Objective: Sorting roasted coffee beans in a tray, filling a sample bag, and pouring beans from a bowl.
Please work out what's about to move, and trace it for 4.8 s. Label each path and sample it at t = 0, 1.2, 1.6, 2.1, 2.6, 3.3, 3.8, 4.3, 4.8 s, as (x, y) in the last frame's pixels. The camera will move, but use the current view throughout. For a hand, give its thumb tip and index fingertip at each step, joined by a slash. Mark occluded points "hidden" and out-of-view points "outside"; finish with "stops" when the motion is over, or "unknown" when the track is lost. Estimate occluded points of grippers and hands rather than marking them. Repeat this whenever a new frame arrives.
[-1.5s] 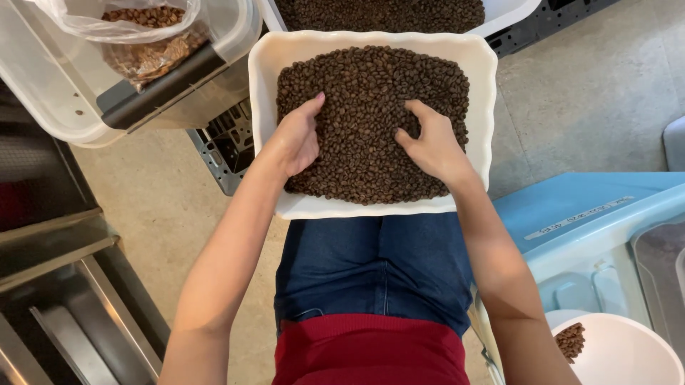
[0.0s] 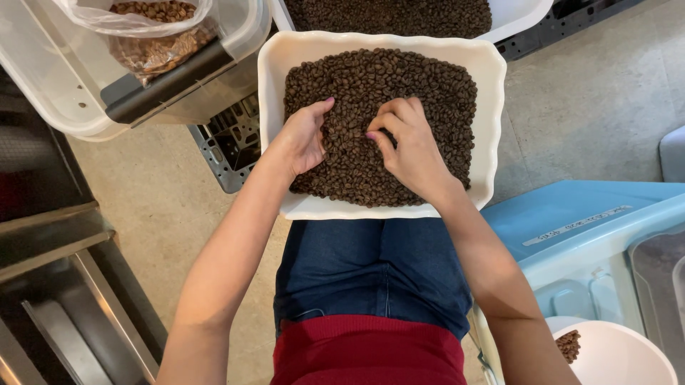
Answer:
right hand: (372, 129)/(370, 132) (387, 151)/(376, 147) (359, 155)/(351, 150) (365, 150)/(362, 147) (398, 134)/(393, 143) (371, 171)/(363, 170) (393, 166)/(378, 173) (352, 185)/(346, 182) (346, 186)/(346, 190)

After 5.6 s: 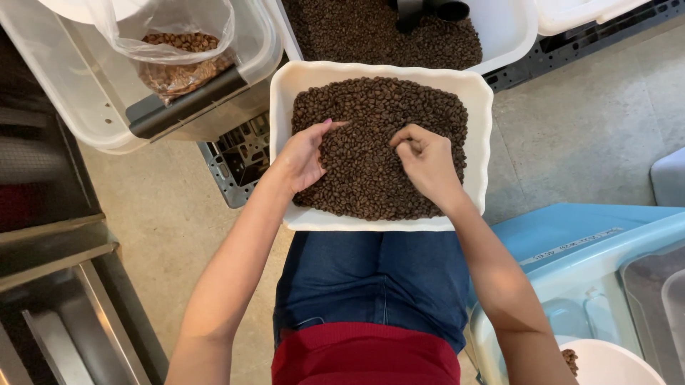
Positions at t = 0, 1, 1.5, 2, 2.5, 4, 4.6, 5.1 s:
heap of dark roasted coffee beans: (375, 145) (382, 146) (383, 146) (381, 147) (381, 146) (378, 157) (385, 157) (383, 153)
left hand: (336, 116)/(350, 118) (391, 105)/(372, 121) (393, 103)/(374, 125) (381, 111)/(373, 129) (364, 120)/(391, 129) (369, 151)/(361, 125) (359, 157)/(355, 136) (354, 153)/(326, 131)
right hand: (408, 146)/(393, 148) (419, 164)/(416, 147) (428, 154)/(420, 145) (423, 148)/(412, 144) (430, 144)/(420, 141) (209, 51)/(188, 43) (425, 125)/(438, 106) (443, 122)/(452, 114)

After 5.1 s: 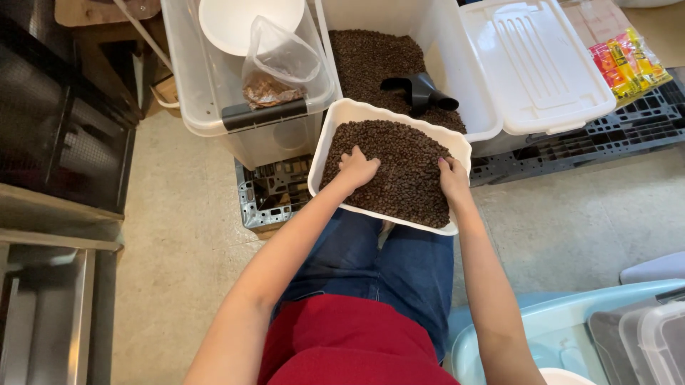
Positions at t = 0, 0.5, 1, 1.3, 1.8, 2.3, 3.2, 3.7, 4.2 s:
heap of dark roasted coffee beans: (394, 173) (395, 166) (393, 165) (391, 167) (391, 166) (388, 160) stops
left hand: (376, 161)/(355, 149) (398, 133)/(379, 148) (382, 137)/(386, 152) (378, 139)/(378, 156) (377, 143)/(384, 156) (375, 143)/(382, 156) (370, 141)/(368, 141) (387, 115)/(371, 134) (371, 129)/(370, 148)
right hand: (439, 157)/(446, 158) (424, 144)/(424, 155) (420, 143)/(416, 148) (417, 150)/(414, 146) (430, 165)/(424, 156) (386, 162)/(384, 155) (418, 175)/(415, 165) (384, 171)/(397, 153) (397, 175)/(391, 164)

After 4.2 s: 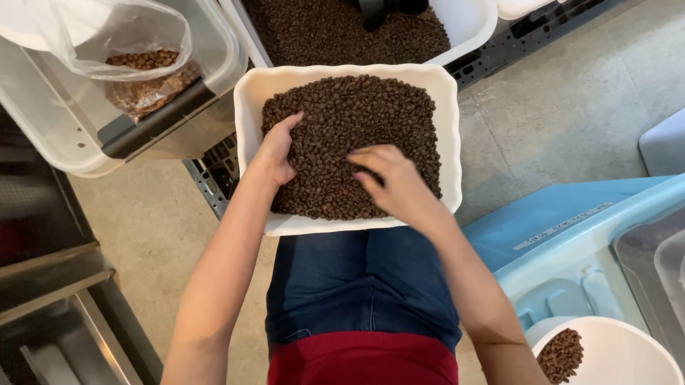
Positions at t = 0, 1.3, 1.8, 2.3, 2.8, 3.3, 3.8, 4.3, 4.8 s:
left hand: (307, 109)/(317, 125) (291, 145)/(291, 130) (295, 151)/(286, 130) (324, 128)/(310, 134) (314, 116)/(335, 132) (311, 113)/(316, 134) (315, 110)/(312, 135) (314, 112)/(314, 136) (310, 115)/(311, 137)
right hand: (359, 174)/(348, 159) (381, 211)/(356, 213) (393, 141)/(369, 129) (400, 161)/(402, 151) (364, 152)/(366, 135) (396, 153)/(386, 138) (352, 151)/(344, 146) (347, 148)/(344, 145) (391, 147)/(381, 152)

